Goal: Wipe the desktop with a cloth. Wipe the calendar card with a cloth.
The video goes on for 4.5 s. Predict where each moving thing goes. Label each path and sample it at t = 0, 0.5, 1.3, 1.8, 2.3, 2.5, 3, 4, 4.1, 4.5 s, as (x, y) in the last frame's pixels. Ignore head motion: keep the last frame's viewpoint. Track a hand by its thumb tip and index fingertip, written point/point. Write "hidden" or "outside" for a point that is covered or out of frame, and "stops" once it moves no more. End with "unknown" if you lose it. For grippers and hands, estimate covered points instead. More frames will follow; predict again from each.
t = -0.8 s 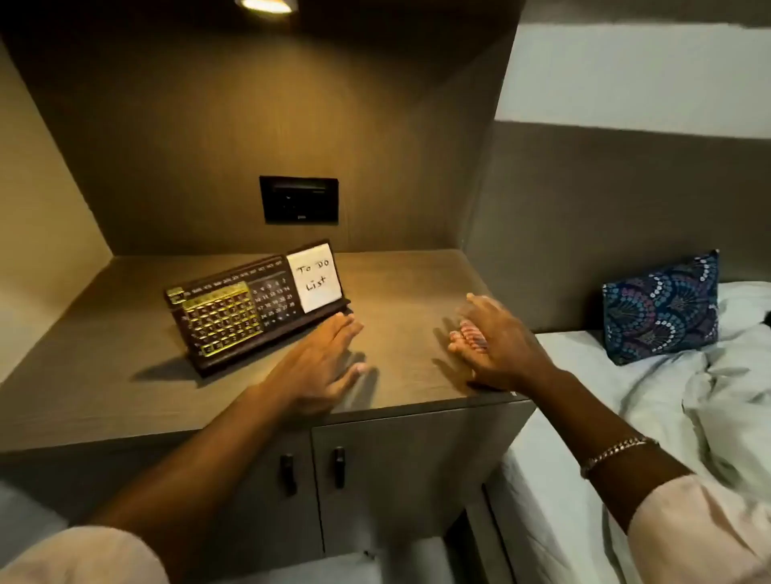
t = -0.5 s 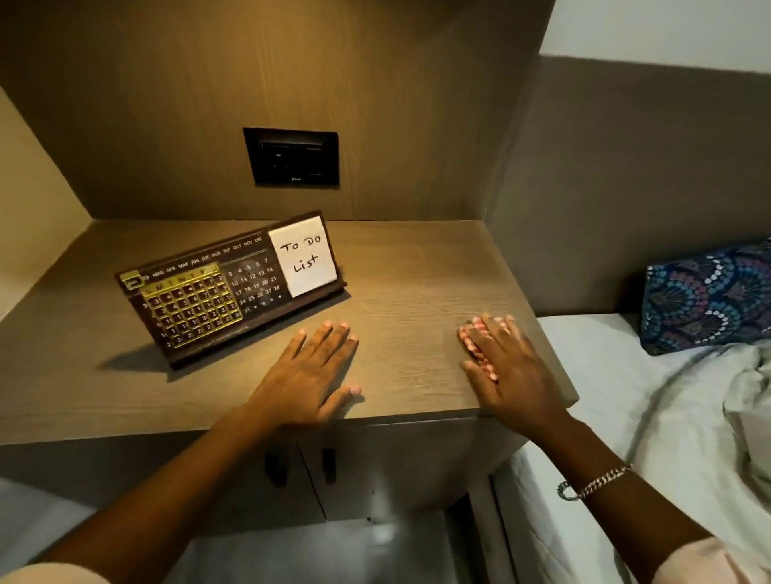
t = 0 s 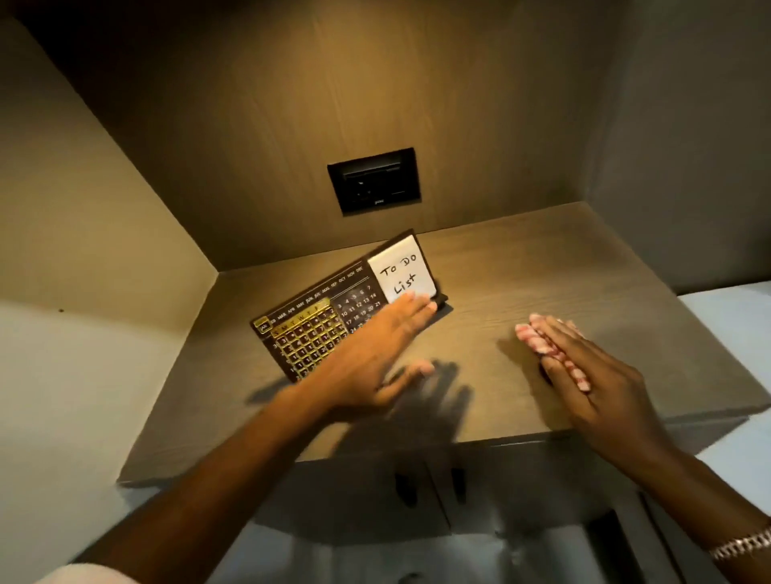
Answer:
red and white checked cloth: (552, 353) (405, 315) (363, 294) (369, 297) (369, 305) (350, 311) (360, 304) (367, 324) (355, 313) (359, 327)
brown desk calendar with to-do note: (347, 308) (350, 314) (348, 315) (349, 314) (349, 316) (352, 315) (353, 320) (358, 318) stops
left hand: (434, 357)/(431, 298) (326, 311)/(355, 246) (328, 303)/(361, 251) (328, 306)/(362, 252) (328, 309)/(365, 254) (331, 313)/(362, 257) (336, 332)/(369, 257) (338, 348)/(374, 256) (337, 346)/(375, 256) (337, 354)/(375, 257)
right hand: (548, 359)/(534, 320) (392, 316)/(406, 289) (350, 323)/(370, 283) (356, 325)/(378, 282) (360, 332)/(378, 287) (340, 337)/(354, 294) (360, 331)/(368, 283) (360, 355)/(368, 307) (352, 340)/(354, 296) (353, 352)/(353, 309)

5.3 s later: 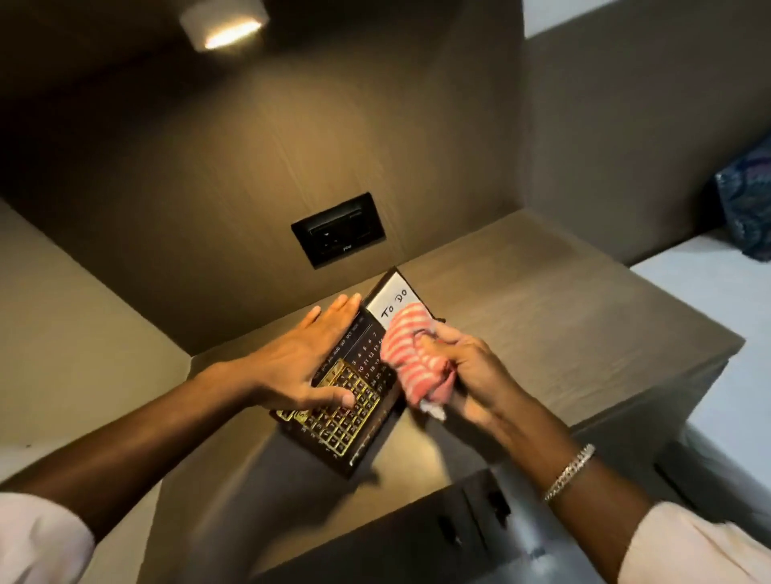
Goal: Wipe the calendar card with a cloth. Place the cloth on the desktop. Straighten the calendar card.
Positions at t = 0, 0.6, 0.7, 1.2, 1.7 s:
red and white checked cloth: (417, 359) (580, 306) (579, 308) (608, 318) (608, 318)
brown desk calendar with to-do note: (361, 371) (381, 368) (381, 368) (370, 367) (355, 281)
left hand: (358, 399)/(358, 295) (388, 364)/(339, 301) (387, 359)/(335, 301) (352, 420)/(286, 435) (295, 307)/(301, 314)
right hand: (418, 352)/(399, 330) (573, 354)/(559, 305) (573, 359)/(555, 306) (445, 319)/(446, 301) (411, 273)/(427, 264)

